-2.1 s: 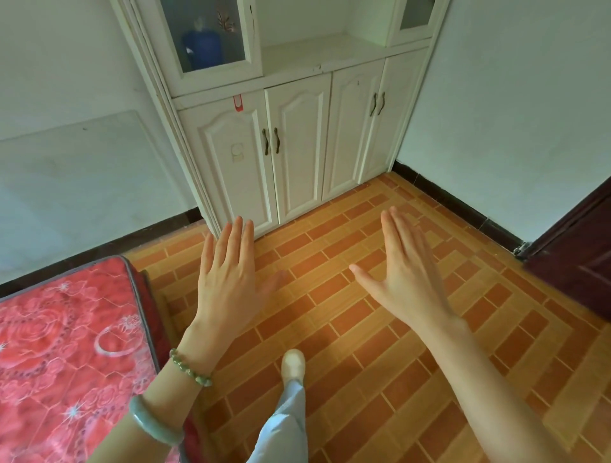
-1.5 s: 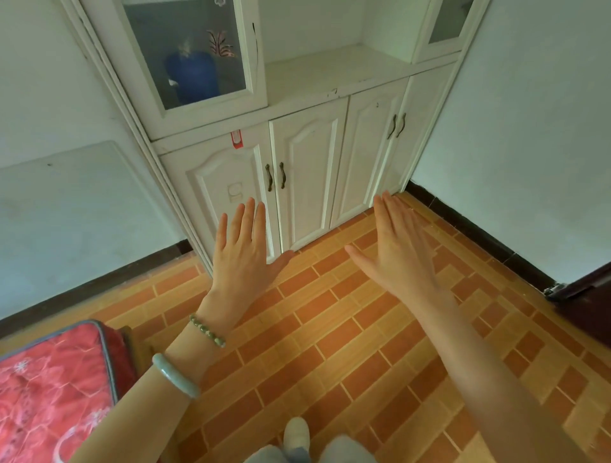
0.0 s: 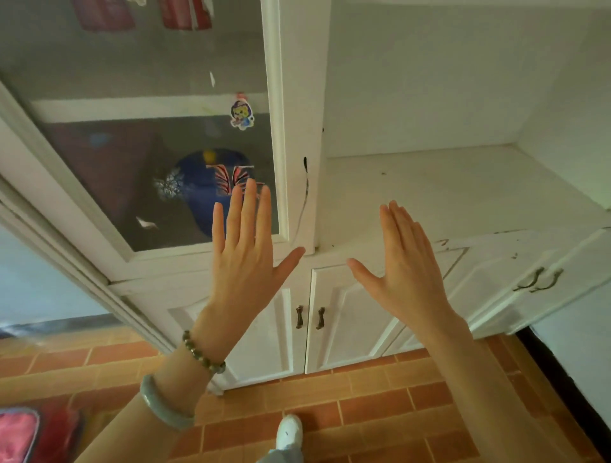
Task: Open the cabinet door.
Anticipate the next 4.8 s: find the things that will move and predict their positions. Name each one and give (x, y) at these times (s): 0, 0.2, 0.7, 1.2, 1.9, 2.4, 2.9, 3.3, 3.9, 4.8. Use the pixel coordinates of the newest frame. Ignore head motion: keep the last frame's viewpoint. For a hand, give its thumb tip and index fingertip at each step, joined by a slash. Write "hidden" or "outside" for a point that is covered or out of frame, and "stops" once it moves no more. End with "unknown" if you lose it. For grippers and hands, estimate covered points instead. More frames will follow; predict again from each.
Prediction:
white glass-paned cabinet door: (162, 119) (162, 119) (162, 119) (162, 119) outside hidden hidden hidden hidden hidden
left hand: (302, 242)/(260, 189) (293, 201)/(249, 144) (292, 131)/(238, 58) outside unknown
right hand: (348, 257)/(384, 204) (329, 213)/(367, 161) (323, 142)/(360, 78) outside outside outside unknown

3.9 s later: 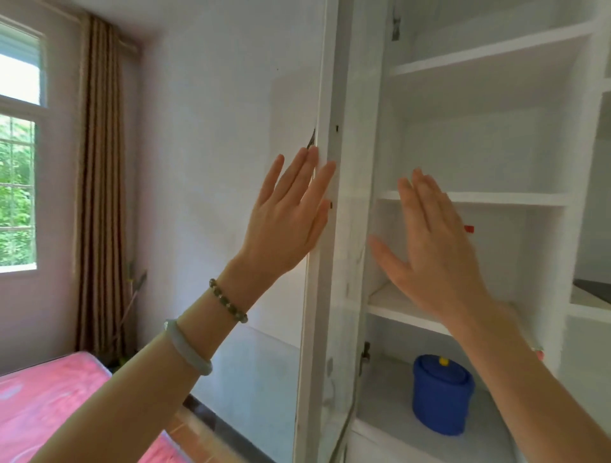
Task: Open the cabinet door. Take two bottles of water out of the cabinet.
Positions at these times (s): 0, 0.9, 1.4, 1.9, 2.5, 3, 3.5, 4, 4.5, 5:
white glass-paned cabinet door: (342, 215) (326, 274) stops
red-capped water bottle, partly full: (422, 261) (422, 261) (422, 261) (422, 261) (423, 259) (421, 260) (427, 263) (451, 286) (376, 311) outside
red-capped water bottle, full: (469, 239) (469, 239) (469, 239) (469, 239) (464, 257) (464, 259) (483, 266) (562, 306) (485, 324) outside
left hand: (324, 192)/(324, 160) (386, 236)/(376, 199) (454, 300)/(436, 271) (441, 280)/(426, 261) (435, 271)/(414, 257) (431, 276)/(414, 266) (438, 280)/(418, 269) (474, 310)/(439, 292) (408, 341)/(362, 322) outside
right hand: (370, 234)/(402, 176) (390, 255)/(420, 202) (513, 320)/(534, 276) (466, 292)/(480, 268) (446, 277)/(468, 271) (447, 282)/(468, 273) (455, 285)/(473, 273) (487, 326)/(502, 302) (431, 361)/(433, 315) outside

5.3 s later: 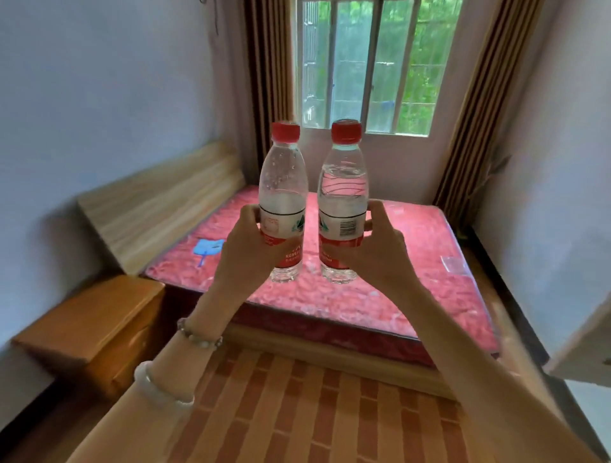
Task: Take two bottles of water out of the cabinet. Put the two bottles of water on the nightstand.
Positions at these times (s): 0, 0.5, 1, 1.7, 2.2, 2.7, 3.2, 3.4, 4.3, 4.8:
red-capped water bottle, partly full: (284, 203) (148, 246) (97, 233) (38, 228) (28, 242) (53, 270) (73, 291) (74, 293) (70, 281) (70, 281)
red-capped water bottle, full: (343, 203) (194, 238) (133, 220) (74, 212) (55, 226) (72, 258) (91, 279) (90, 281) (85, 272) (85, 272)
left hand: (301, 238)/(271, 215) (170, 269)/(134, 248) (120, 244)/(84, 236) (59, 236)/(28, 235) (48, 247)/(21, 250) (73, 274)/(49, 278) (88, 294)/(68, 298) (89, 296)/(69, 301) (79, 289)/(54, 291) (52, 237)/(17, 229)
right hand: (321, 243)/(352, 207) (187, 271)/(204, 239) (133, 245)/(140, 221) (72, 230)/(80, 213) (56, 242)/(61, 228) (77, 270)/(76, 261) (94, 291)/(92, 281) (94, 292)/(92, 282) (98, 279)/(93, 270) (65, 228)/(51, 220)

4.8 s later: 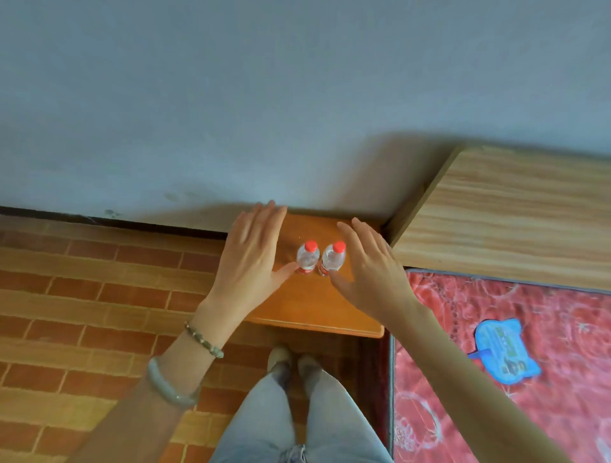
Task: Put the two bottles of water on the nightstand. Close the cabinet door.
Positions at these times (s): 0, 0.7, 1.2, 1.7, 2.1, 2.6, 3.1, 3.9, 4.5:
left hand: (298, 263)/(278, 207) outside unknown
right hand: (328, 269)/(340, 223) outside unknown

